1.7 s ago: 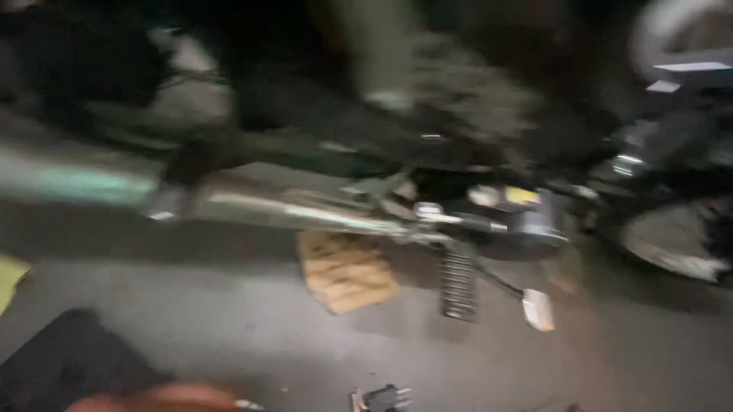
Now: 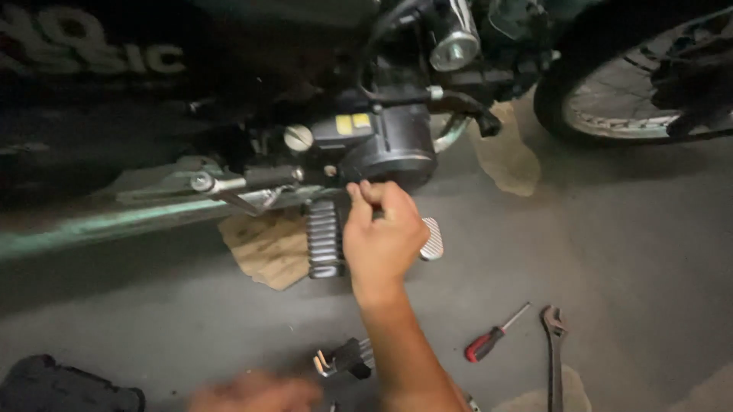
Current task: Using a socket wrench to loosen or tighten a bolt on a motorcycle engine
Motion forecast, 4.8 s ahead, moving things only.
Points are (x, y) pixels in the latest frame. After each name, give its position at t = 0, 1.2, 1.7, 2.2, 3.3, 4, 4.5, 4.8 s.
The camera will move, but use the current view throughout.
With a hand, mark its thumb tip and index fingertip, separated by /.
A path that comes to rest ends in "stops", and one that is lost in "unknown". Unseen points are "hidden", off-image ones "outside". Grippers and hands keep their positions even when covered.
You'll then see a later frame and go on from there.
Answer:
chrome socket wrench with extension bar: hidden outside (341, 406) (367, 355) (342, 292) (324, 289) (322, 287) (310, 299)
left hand: (304, 401)/(317, 403) (365, 201)/(371, 191) (364, 198)/(363, 187) (369, 196)/(359, 197) (361, 197)/(354, 200) (252, 315)/(298, 231) (293, 292)/(289, 299) (281, 314)/(272, 317)
right hand: (358, 185)/(362, 200) (347, 395)/(354, 389) unknown

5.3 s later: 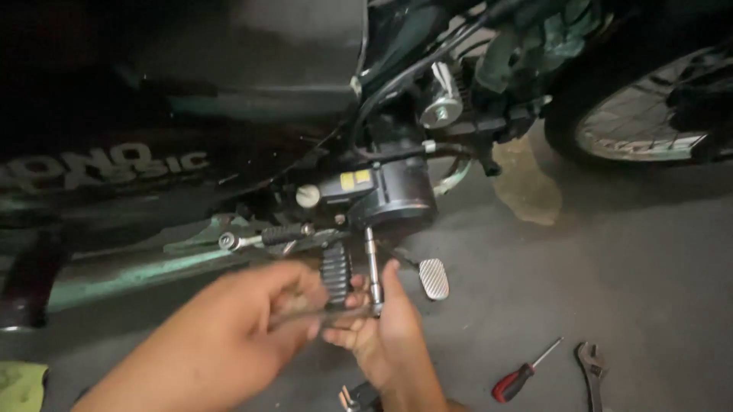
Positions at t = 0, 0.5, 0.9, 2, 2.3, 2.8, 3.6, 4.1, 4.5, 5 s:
chrome socket wrench with extension bar: (344, 314) (332, 324) (359, 321) (360, 319) (349, 312) (422, 304) (334, 315) (331, 319) (392, 312) (427, 304)
left hand: (316, 334)/(315, 326) (289, 306)/(277, 337) (330, 348)/(345, 342) (397, 245)/(369, 270) (391, 240)/(381, 270) (390, 237)/(384, 262) (381, 242)/(385, 259) (382, 241)/(384, 263) (385, 249)/(376, 265) (384, 249)/(380, 264)
right hand: (395, 263)/(354, 280) (366, 261)/(364, 295) (386, 251)/(364, 279) (399, 248)/(369, 287) (383, 286)/(367, 308) (391, 282)/(374, 304) (380, 286)/(364, 305) (379, 289)/(366, 306) (390, 286)/(373, 301) (394, 280)/(379, 301)

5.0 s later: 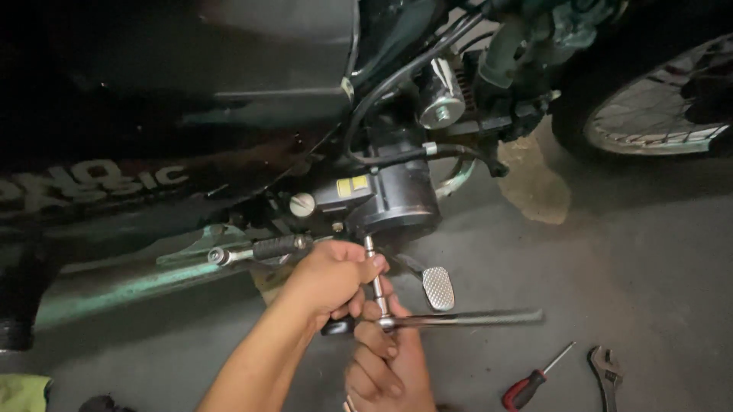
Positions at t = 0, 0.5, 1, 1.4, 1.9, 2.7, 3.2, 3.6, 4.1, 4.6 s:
chrome socket wrench with extension bar: (429, 320) (426, 317) (425, 315) (337, 337) (334, 341) (325, 343) (328, 342) (377, 309) (325, 352) (321, 346)
right hand: (395, 294)/(378, 318) (389, 295)/(375, 316) (390, 292)/(378, 315) (382, 300)/(366, 321) (381, 300)/(368, 321) (366, 301)/(361, 319) (363, 305)/(359, 317) (374, 309)/(369, 320) (367, 306)/(360, 320) (358, 306)/(355, 311)

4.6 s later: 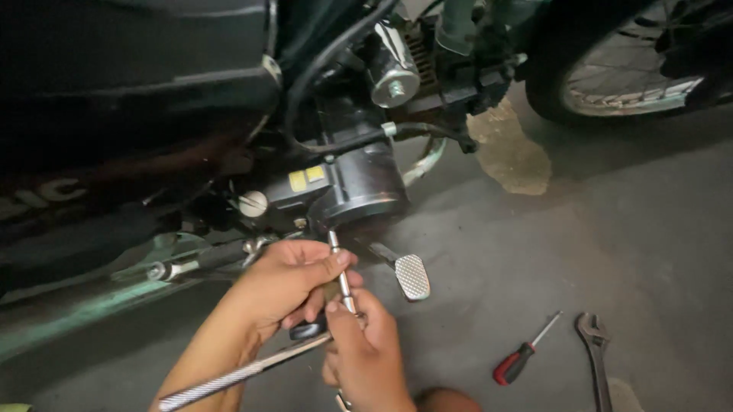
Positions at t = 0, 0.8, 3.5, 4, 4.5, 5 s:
chrome socket wrench with extension bar: (292, 353) (295, 341) (324, 394) (307, 381) (358, 352) (407, 333)
small chrome socket: (333, 238) (332, 234) (335, 276) (328, 267) (330, 260) (330, 259)
left hand: (354, 255)/(354, 284) (346, 255)/(349, 272) (347, 298)/(355, 317) (340, 279)/(350, 298) (343, 271)/(352, 286) (349, 274)/(348, 295)
right hand: (332, 304)/(329, 310) (407, 343)/(409, 326) (369, 360)/(344, 360) (349, 337)/(336, 352) (362, 329)/(340, 350) (363, 318)/(355, 350)

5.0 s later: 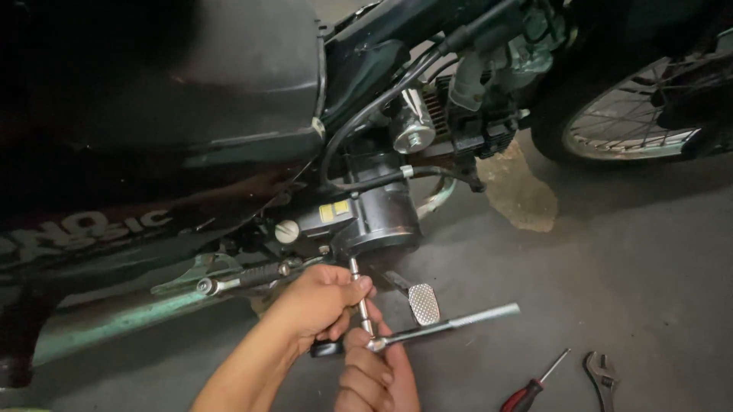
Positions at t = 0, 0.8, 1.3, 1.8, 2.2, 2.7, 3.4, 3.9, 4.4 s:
chrome socket wrench with extension bar: (419, 332) (316, 363) (317, 367) (324, 364) (337, 365) (352, 352) (333, 365) (336, 366) (348, 360)
right hand: (380, 319)/(374, 342) (358, 331)/(345, 338) (361, 330)/(350, 344) (361, 330)/(350, 336) (360, 329)/(354, 342) (358, 330)/(348, 337) (361, 341)/(348, 325) (357, 343)/(348, 341) (358, 339)/(336, 333)

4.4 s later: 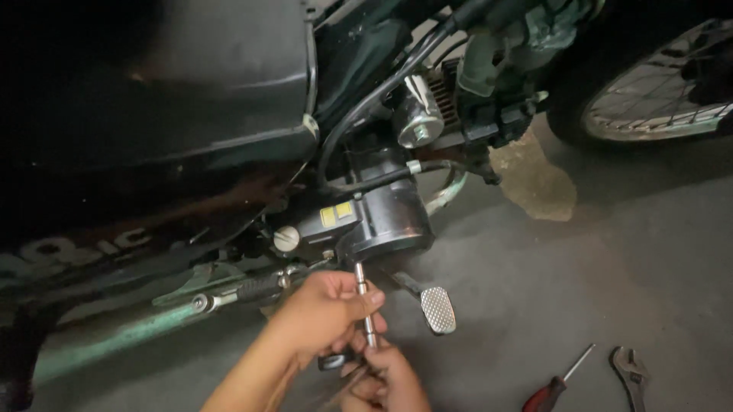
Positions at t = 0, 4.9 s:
chrome socket wrench with extension bar: (357, 375) (444, 296)
small chrome socket: (360, 271) (436, 252)
right hand: (368, 351)/(344, 344) (412, 285)/(416, 298)

